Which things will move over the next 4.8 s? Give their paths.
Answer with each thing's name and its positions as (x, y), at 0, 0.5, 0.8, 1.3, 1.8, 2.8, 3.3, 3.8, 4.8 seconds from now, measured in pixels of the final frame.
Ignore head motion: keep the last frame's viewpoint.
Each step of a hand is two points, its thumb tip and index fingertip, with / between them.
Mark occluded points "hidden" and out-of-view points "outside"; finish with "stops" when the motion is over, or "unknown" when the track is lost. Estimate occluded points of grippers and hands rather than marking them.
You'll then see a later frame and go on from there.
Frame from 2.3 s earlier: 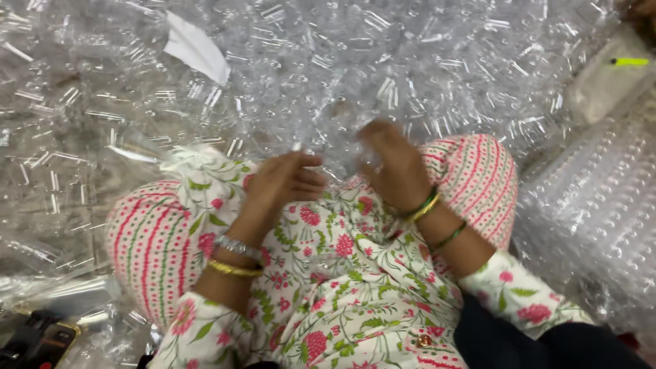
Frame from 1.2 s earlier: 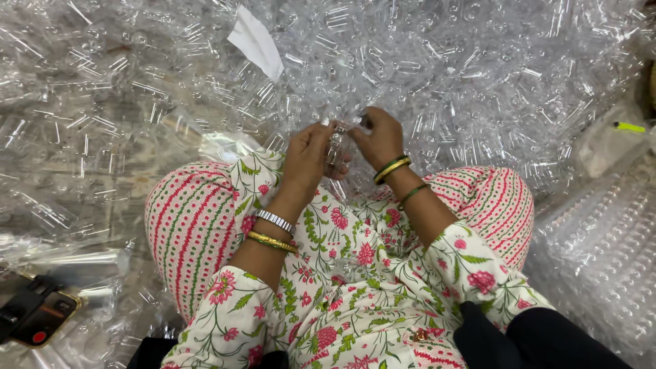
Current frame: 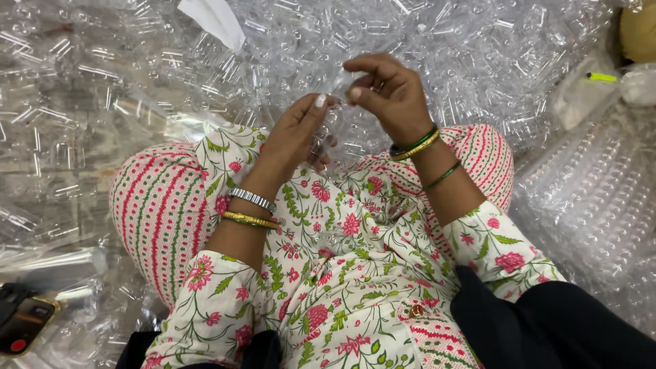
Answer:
stack of clear plastic caps: (326, 131) (297, 108) (324, 112) (324, 126) (332, 127) (349, 148) (347, 161) (354, 142) (341, 145)
left hand: (322, 101)/(338, 105) (286, 76)/(300, 75) (307, 88)/(321, 84) (317, 98)/(341, 113) (326, 115)/(333, 97) (338, 136)/(345, 119) (340, 141)/(359, 149) (357, 146)/(354, 102) (335, 152)/(337, 126)
right hand: (351, 90)/(347, 66) (326, 115)/(327, 83) (369, 88)/(350, 62) (360, 124)/(361, 92) (351, 110)/(352, 96) (398, 136)/(377, 112) (444, 66)/(429, 50) (399, 113)/(390, 103) (382, 111)/(375, 81)

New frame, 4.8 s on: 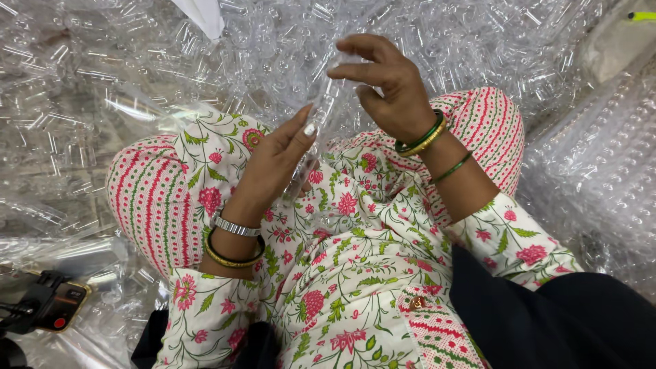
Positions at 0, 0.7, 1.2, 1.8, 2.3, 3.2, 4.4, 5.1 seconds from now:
stack of clear plastic caps: (319, 125) (321, 126) (334, 130) (332, 135) (359, 144) (420, 98) (428, 72) (463, 32)
clear plastic bag: (156, 115) (156, 115) (156, 115) (156, 115) (156, 115) (166, 112) (50, 107) (285, 131)
left hand: (310, 133)/(315, 106) (305, 144)/(310, 107) (314, 152)/(321, 118) (310, 156)/(317, 127) (328, 163)/(338, 142) (161, 86)/(127, 82) outside/(9, 25) (276, 198)/(278, 183)
right hand: (361, 85)/(345, 53) (331, 155)/(333, 143) (397, 89)/(381, 55) (397, 86)/(392, 63) (421, 86)/(423, 65) (384, 151)/(380, 125) (378, 134)/(371, 103) (415, 146)/(399, 122)

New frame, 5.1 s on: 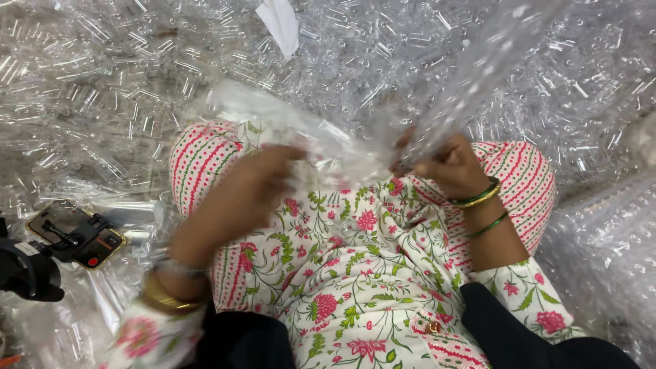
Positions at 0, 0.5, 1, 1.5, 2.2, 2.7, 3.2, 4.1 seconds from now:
stack of clear plastic caps: (477, 77) (562, 88) (650, 116) (632, 160) (592, 257) (630, 108) (572, 86) (511, 95)
clear plastic bag: (302, 133) (322, 95) (208, 74) (270, 74) (391, 155) (410, 166) (401, 171) (129, 222)
left hand: (278, 189)/(284, 176) (79, 145)/(68, 114) (235, 117)/(252, 96) (290, 111)/(254, 71) (432, 231)/(434, 224) (359, 217)/(360, 171) (348, 151)/(350, 134) (13, 95)/(31, 123)
right hand: (417, 172)/(406, 147) (455, 165)/(456, 140) (568, 173)/(578, 163) (521, 233)/(528, 222) (472, 270)/(459, 240) (501, 198)/(503, 163) (482, 181)/(489, 148) (434, 211)/(427, 170)

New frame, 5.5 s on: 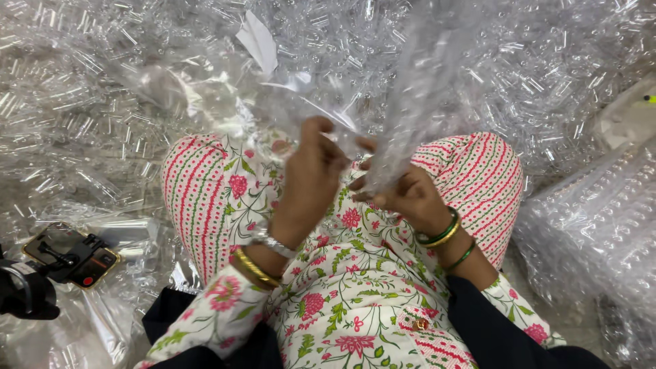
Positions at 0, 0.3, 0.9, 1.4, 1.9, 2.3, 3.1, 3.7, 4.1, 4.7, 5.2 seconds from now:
stack of clear plastic caps: (415, 97) (451, 86) (415, 117) (402, 130) (366, 133) (363, 192) hidden hidden hidden hidden hidden
clear plastic bag: (256, 103) (290, 125) (299, 123) (326, 88) (334, 128) (387, 204) (370, 217) stops
left hand: (335, 156)/(329, 128) (305, 141)/(294, 122) (285, 136)/(263, 98) (294, 133)/(300, 69) (389, 246)/(438, 205) (441, 303)/(495, 284) (314, 115)/(318, 112) (329, 107)/(326, 76) (333, 117)/(319, 74) (319, 105)/(317, 85) (311, 86)/(313, 80)
right hand: (378, 200)/(369, 167) (387, 176)/(385, 155) (373, 200)/(376, 180) (401, 191)/(406, 164) (390, 197)/(382, 171) (404, 246)/(398, 206) (380, 80)/(369, 54) (343, 98)/(341, 92) (348, 68)/(347, 62) (340, 78)/(340, 71) (344, 58)/(345, 50)

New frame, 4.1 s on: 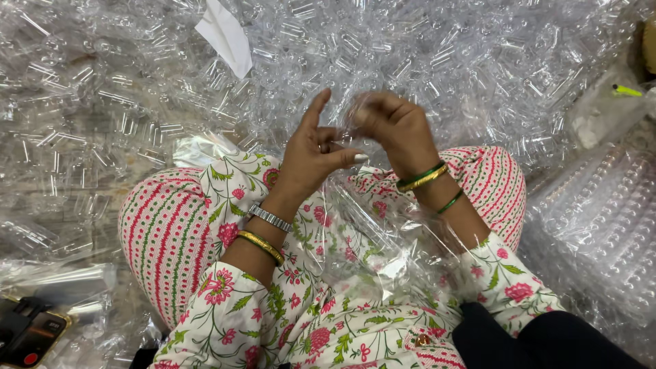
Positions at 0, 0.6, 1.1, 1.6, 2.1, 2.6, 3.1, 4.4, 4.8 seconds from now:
stack of clear plastic caps: (346, 131) (334, 127) (329, 115) (319, 124) (319, 111) (310, 115) (353, 172) (360, 187) (349, 180)
left hand: (355, 155)/(331, 99) (335, 138)/(329, 111) (323, 114)/(320, 102) (306, 106)/(318, 92) (314, 102)/(309, 82) (290, 98)/(308, 96) (356, 182)/(359, 149) (355, 196)/(353, 165) (339, 187)/(342, 162)
right hand: (376, 101)/(371, 90) (355, 102)/(353, 93) (358, 77)/(358, 67) (342, 40)/(338, 7) (330, 72)/(321, 59) (325, 63)/(326, 49) (385, 156)/(387, 122) (383, 169)/(380, 148) (360, 141)/(353, 119)

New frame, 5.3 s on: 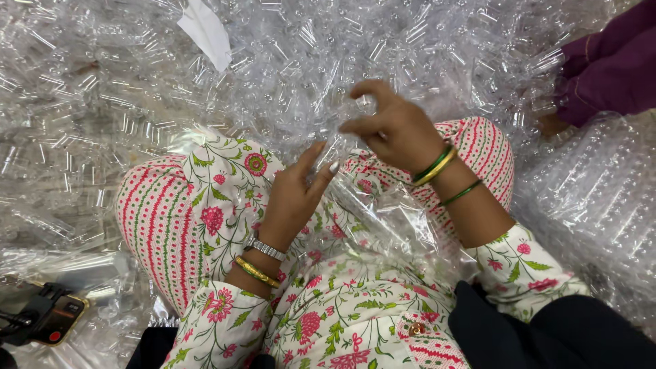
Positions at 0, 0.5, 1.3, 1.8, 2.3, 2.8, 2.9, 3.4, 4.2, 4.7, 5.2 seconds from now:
stack of clear plastic caps: (328, 159) (330, 165) (341, 162) (302, 138) (324, 150) (324, 137) (325, 136) (329, 130) (337, 125) (391, 159) (557, 198)
left hand: (331, 169)/(323, 145) (334, 173)/(326, 150) (341, 183)/(333, 142) (292, 146)/(290, 114) (309, 158)/(314, 132) (308, 154)/(311, 127) (308, 153)/(311, 125) (309, 155)/(312, 127) (314, 164)/(317, 135) (330, 175)/(317, 153) (409, 191)/(371, 151)
right hand: (363, 126)/(352, 122) (383, 91)/(375, 78) (379, 132)/(375, 127) (337, 135)/(341, 122) (369, 97)/(379, 56) (360, 105)/(369, 83) (353, 108)/(363, 82) (372, 88)/(362, 54) (401, 103)/(409, 34) (435, 163)/(432, 119) (499, 262)/(502, 233)

